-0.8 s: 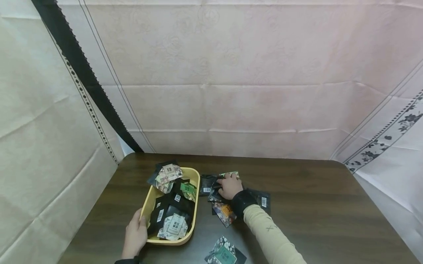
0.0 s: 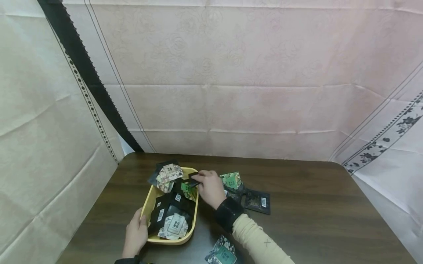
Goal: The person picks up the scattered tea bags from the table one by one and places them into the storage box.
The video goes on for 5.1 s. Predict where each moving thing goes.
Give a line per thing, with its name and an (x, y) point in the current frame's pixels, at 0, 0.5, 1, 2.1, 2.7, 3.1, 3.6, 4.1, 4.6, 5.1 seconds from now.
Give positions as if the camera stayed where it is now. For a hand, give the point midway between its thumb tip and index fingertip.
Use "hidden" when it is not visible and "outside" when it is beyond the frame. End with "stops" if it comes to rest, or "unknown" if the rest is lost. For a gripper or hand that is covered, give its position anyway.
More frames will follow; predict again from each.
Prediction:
red-label tea bag: (195, 180) (172, 184) (188, 184) stops
black tea bag with barcode: (256, 202) (256, 202) (256, 202) (251, 202) (241, 191) (209, 185) (174, 188) (180, 188) stops
right hand: (195, 179) (173, 192) (214, 188) (252, 203) (240, 196) (212, 189) (173, 186) (182, 195) (210, 241) (211, 263)

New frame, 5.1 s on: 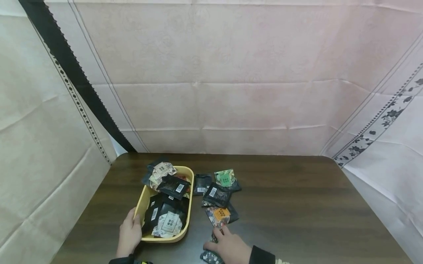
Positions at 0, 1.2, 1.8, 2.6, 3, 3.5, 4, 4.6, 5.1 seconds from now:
teal-label floral tea bag: (213, 254) (161, 186) (175, 185) stops
black tea bag with barcode: (217, 195) (217, 195) (215, 195) (212, 195) (221, 195) (199, 187) (154, 213) (174, 220) (174, 220)
right hand: (205, 260) (158, 189) (180, 187) (210, 198) (217, 202) (196, 192) (148, 210) (182, 190) (213, 185)

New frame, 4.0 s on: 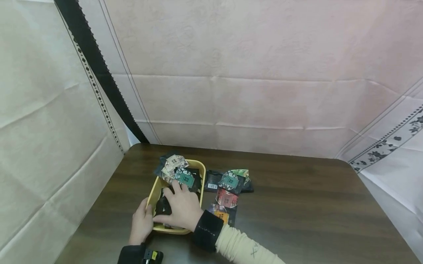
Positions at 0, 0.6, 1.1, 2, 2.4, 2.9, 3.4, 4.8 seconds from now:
black tea bag with barcode: (165, 205) (184, 213) stops
teal-label floral tea bag: (231, 182) (231, 182) (227, 180) (205, 176) (170, 189) (161, 199) stops
right hand: (159, 202) (193, 185) (223, 181) (202, 174) (168, 187) (161, 189) (214, 178) (236, 180)

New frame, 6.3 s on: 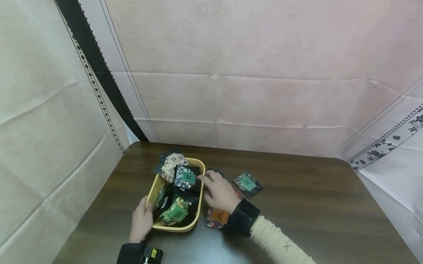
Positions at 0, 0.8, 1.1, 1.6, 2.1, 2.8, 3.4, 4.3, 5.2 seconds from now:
teal-label floral tea bag: (248, 184) (242, 182) (230, 182) (207, 182) (180, 182) (183, 178) (188, 178) (188, 178) hidden
orange-label tea bag: (219, 217) (219, 217) (219, 217) (219, 217) (219, 217) (219, 217) (216, 217) (212, 200) (180, 177)
right hand: (202, 184) (240, 183) (245, 179) (233, 170) (181, 179) (185, 178) (208, 219) (209, 203) (180, 172)

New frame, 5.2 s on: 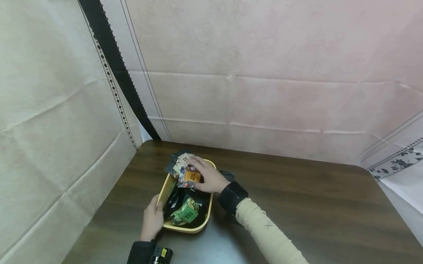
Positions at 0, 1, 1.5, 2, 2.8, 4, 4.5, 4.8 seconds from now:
red-label tea bag: hidden (235, 212) (234, 210) (227, 187) (187, 174) (190, 174) stops
black tea bag with barcode: (227, 177) (227, 177) (227, 177) (227, 177) (227, 177) (222, 185) (220, 189) (226, 183)
right hand: (191, 172) (230, 212) (233, 213) (221, 190) (180, 174) (217, 184) (220, 186) (225, 180)

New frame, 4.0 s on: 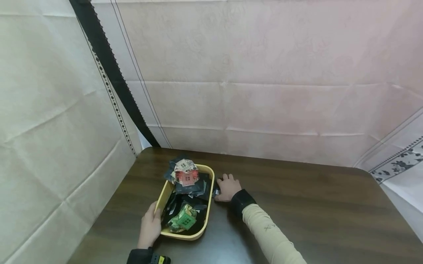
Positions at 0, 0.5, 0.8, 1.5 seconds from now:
black tea bag with barcode: (219, 189) (217, 194) (223, 187) (192, 179)
right hand: (215, 189) (218, 191) (223, 184) (190, 177)

